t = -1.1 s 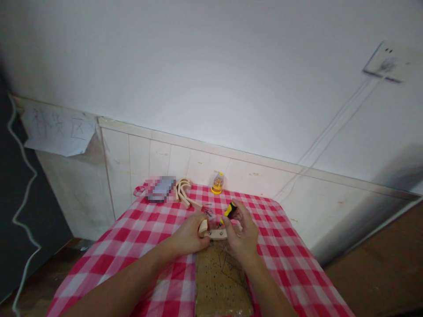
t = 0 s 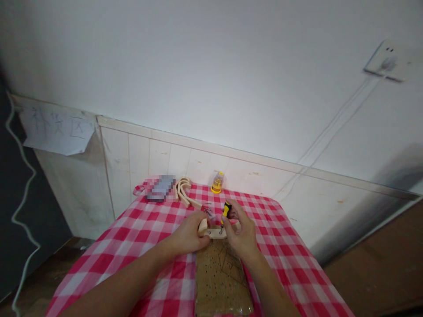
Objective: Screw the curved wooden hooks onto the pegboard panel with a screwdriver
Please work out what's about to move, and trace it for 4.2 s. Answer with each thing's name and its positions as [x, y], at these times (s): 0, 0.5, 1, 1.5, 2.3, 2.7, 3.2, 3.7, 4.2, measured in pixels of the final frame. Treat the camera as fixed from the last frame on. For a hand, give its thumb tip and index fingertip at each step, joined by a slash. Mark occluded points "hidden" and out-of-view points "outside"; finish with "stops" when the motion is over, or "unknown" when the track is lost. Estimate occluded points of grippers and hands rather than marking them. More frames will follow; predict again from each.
yellow and black screwdriver: [227, 211] [227, 212] [226, 213] [228, 212] [227, 212] [227, 212] [220, 213] stops
right hand: [225, 216]/[226, 199] [224, 215]/[227, 199] [226, 215]/[226, 199] [226, 215]/[226, 200] [226, 216]/[226, 200] [226, 215]/[225, 200] [218, 217]/[227, 200] stops

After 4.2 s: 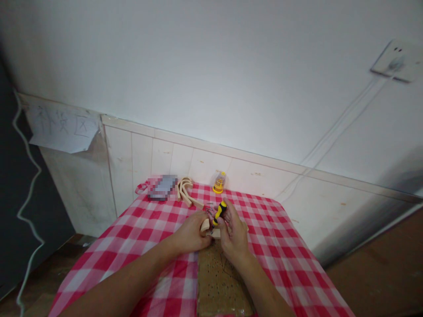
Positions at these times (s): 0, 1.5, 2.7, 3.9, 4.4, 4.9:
yellow and black screwdriver: [220, 212] [215, 214] [235, 210] [229, 214] stops
right hand: [220, 217]/[222, 198] [214, 219]/[213, 203] [232, 214]/[238, 198] [233, 215]/[231, 202] [230, 214]/[231, 202] [229, 214]/[230, 203]

